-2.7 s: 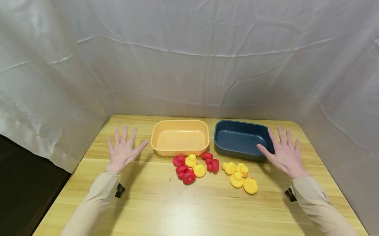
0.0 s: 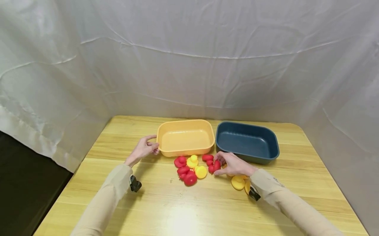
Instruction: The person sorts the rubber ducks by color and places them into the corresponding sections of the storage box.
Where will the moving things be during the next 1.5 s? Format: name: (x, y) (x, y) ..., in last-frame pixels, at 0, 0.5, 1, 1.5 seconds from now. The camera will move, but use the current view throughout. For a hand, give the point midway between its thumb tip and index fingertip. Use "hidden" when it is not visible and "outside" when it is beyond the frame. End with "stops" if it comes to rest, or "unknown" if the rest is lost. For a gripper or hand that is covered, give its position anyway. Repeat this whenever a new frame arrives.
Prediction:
red rubber duck: (214, 167) (214, 164) (212, 157) (204, 146)
right hand: (215, 168) (214, 165) (212, 157) (205, 147)

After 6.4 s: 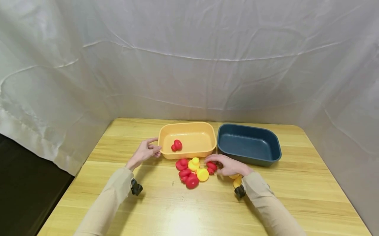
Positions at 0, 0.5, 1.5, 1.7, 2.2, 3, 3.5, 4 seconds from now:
red rubber duck: (212, 167) (212, 168) (212, 165) (212, 163) (208, 158) (204, 149) (202, 144) (201, 141)
right hand: (212, 167) (212, 167) (213, 165) (211, 163) (208, 158) (205, 149) (202, 144) (202, 140)

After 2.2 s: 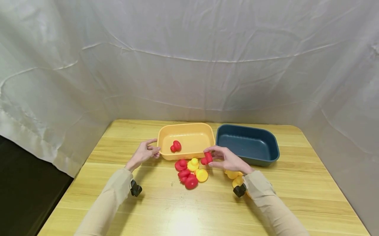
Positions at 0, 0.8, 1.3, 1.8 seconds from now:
red rubber duck: (207, 158) (203, 149) (201, 145) (200, 142)
right hand: (207, 159) (204, 150) (201, 145) (201, 141)

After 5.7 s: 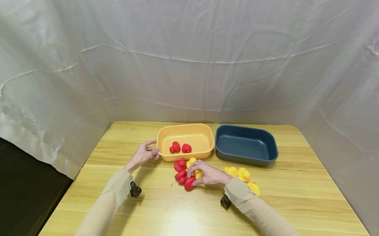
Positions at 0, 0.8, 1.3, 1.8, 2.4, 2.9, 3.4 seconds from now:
red rubber duck: (189, 184) (189, 181) (188, 176) (187, 170) (190, 157) (192, 146) (194, 138)
right hand: (191, 182) (191, 181) (189, 176) (189, 169) (191, 156) (194, 146) (196, 137)

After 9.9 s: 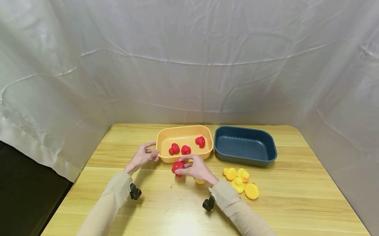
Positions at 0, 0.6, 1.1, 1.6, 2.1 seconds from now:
red rubber duck: (178, 170) (180, 158) (185, 150) (188, 142) (194, 140)
right hand: (178, 167) (181, 156) (185, 148) (189, 141) (194, 138)

